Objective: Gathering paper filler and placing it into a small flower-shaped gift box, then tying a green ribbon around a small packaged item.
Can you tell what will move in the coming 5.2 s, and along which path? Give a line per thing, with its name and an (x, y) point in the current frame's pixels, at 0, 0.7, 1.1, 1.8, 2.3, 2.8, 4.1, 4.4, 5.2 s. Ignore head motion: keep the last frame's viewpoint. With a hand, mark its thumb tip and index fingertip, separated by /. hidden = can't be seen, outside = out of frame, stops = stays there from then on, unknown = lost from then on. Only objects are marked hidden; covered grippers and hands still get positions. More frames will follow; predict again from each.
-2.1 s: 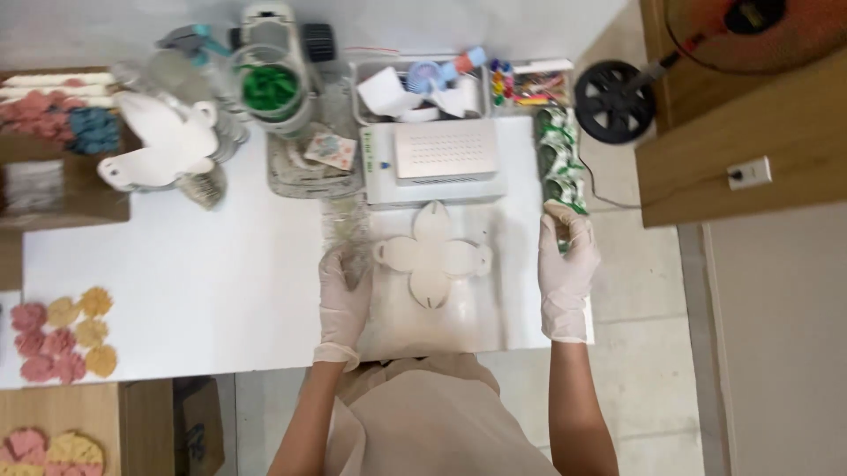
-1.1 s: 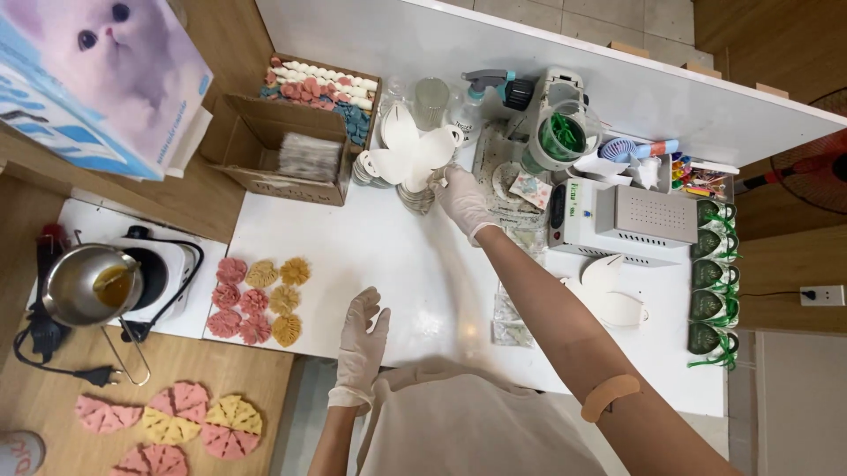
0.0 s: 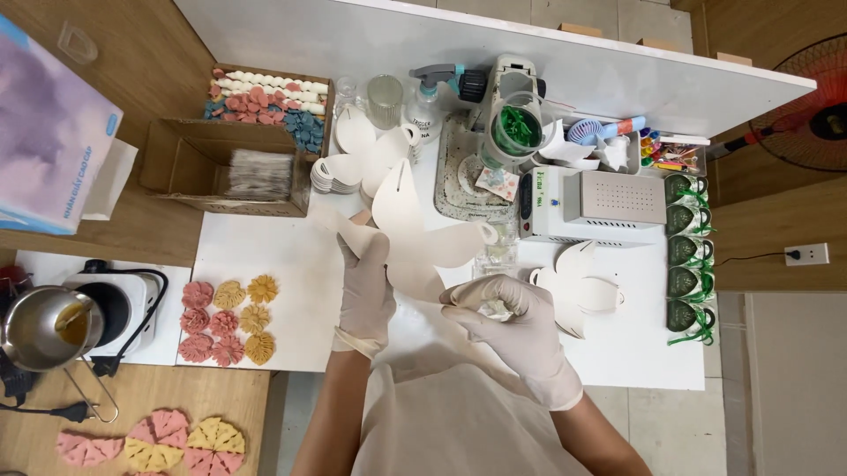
white flower-shaped box blank: (408, 242) (457, 307) (442, 294) (391, 305) (394, 285) (375, 305) stops
left hand: (378, 242)/(362, 219) (460, 302)/(461, 257) (442, 293)/(435, 253) (310, 331)/(311, 317) (309, 389)/(304, 373) outside outside outside outside
right hand: (454, 311)/(463, 305) (543, 205)/(529, 200) (558, 213)/(530, 199) (438, 299)/(430, 294) (430, 306)/(429, 291) (365, 366)/(355, 342) outside outside outside

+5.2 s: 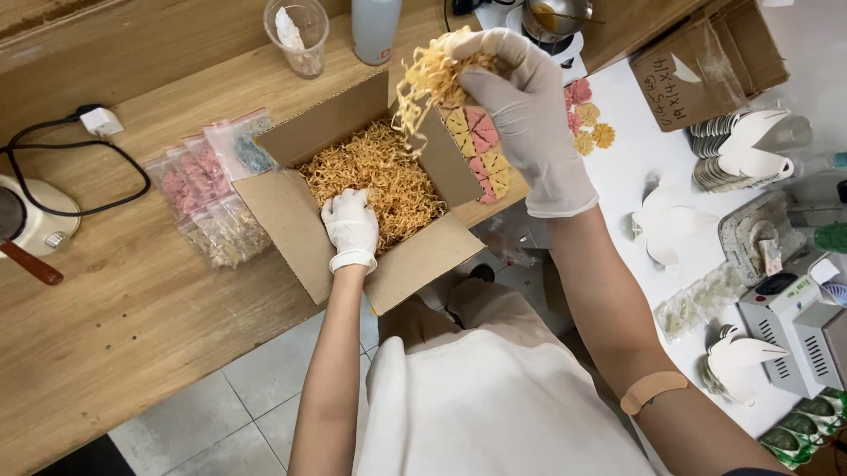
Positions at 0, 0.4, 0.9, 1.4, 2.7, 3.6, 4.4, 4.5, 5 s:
clump of orange shredded paper: (439, 77) (475, 78) (532, 145) (762, 277) (752, 280) (766, 286) (761, 284) (765, 285) (750, 287)
left hand: (368, 209)/(369, 193) (376, 225)/(361, 179) (510, 177)/(490, 126) (747, 278)/(751, 256) (757, 284)/(759, 268) (768, 290)/(770, 267) (761, 288)/(781, 261) (756, 281)/(791, 257) (741, 276)/(759, 277)
right hand: (466, 75)/(460, 54) (500, 78)/(502, 50) (538, 171)/(552, 111) (764, 312)/(788, 266) (753, 289)/(749, 279) (761, 294)/(763, 287) (754, 292)/(761, 283) (754, 292)/(774, 281) (755, 294)/(763, 284)

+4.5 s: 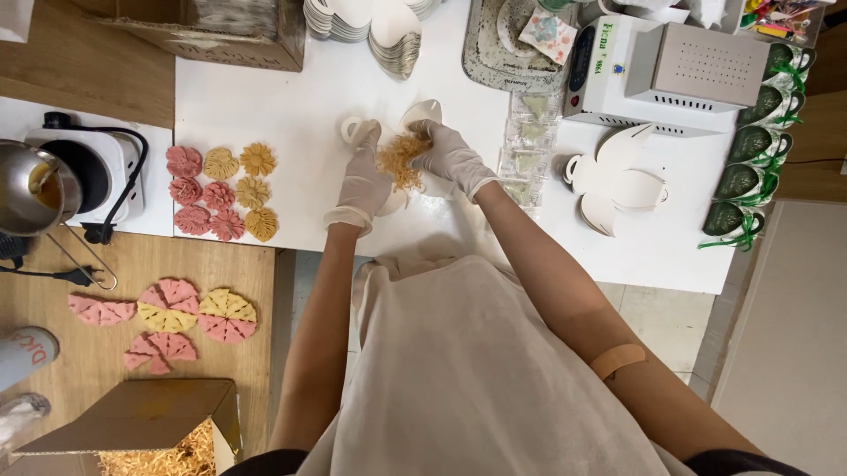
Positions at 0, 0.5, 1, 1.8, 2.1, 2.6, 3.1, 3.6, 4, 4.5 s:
small clear sachet: (519, 212) (519, 212) (519, 212) (519, 212) (519, 212) (519, 212) (513, 224) (449, 181) (412, 151) (413, 145)
left hand: (388, 174)/(376, 123) (388, 167)/(399, 145) (395, 177)/(396, 149) (393, 175)/(394, 156) (385, 166)/(380, 153) (378, 191)/(370, 175) (375, 202)/(363, 187) (371, 206)/(355, 190) (358, 219)/(338, 206) (362, 234)/(342, 223)
right hand: (411, 164)/(413, 127) (416, 158)/(411, 141) (412, 184)/(412, 158) (485, 169)/(485, 152) (623, 172)/(615, 169) (515, 221)/(549, 214) (514, 228)/(532, 231) (463, 190)/(466, 173) (419, 151)/(420, 144) (422, 152)/(436, 131)

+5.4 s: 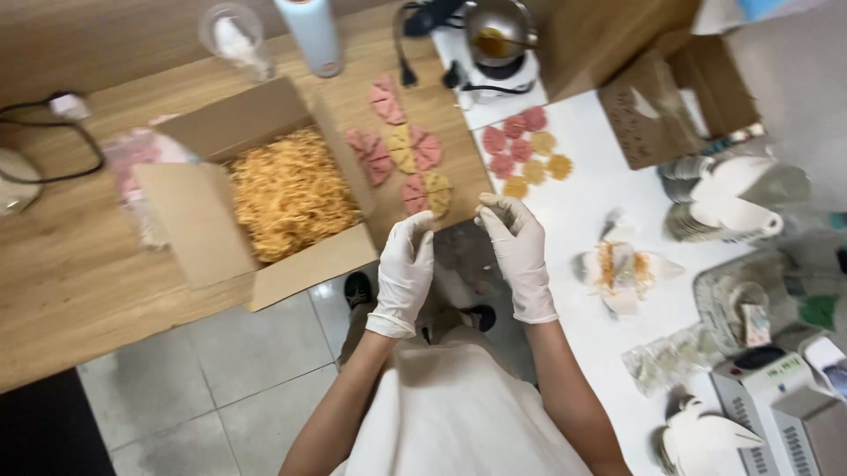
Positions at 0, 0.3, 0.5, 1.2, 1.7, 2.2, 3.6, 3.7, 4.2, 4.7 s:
white flower-shaped box blank: (625, 268) (625, 268) (625, 268) (625, 268) (625, 268) (625, 268) (625, 268) (625, 268) (625, 268) (662, 294)
loose tuft of orange shredded paper: hidden hidden (263, 207) (223, 163) (236, 62) (595, 216) (725, 300) (731, 303) (735, 308) (768, 311)
left hand: (429, 236)/(426, 217) (246, 264)/(231, 245) (208, 266)/(190, 247) (271, 208)/(268, 196) (270, 241)/(259, 191) (481, 237)/(490, 176) (716, 285)/(716, 270) (715, 279)/(724, 269) (720, 296)/(734, 299) (778, 286)/(793, 283)
right hand: (485, 213)/(485, 199) (280, 229)/(252, 197) (276, 224)/(255, 204) (243, 136)/(238, 130) (314, 32)/(303, 19) (664, 202)/(658, 187) (715, 304)/(711, 305) (727, 305)/(721, 304) (717, 319)/(720, 311) (759, 341)/(765, 332)

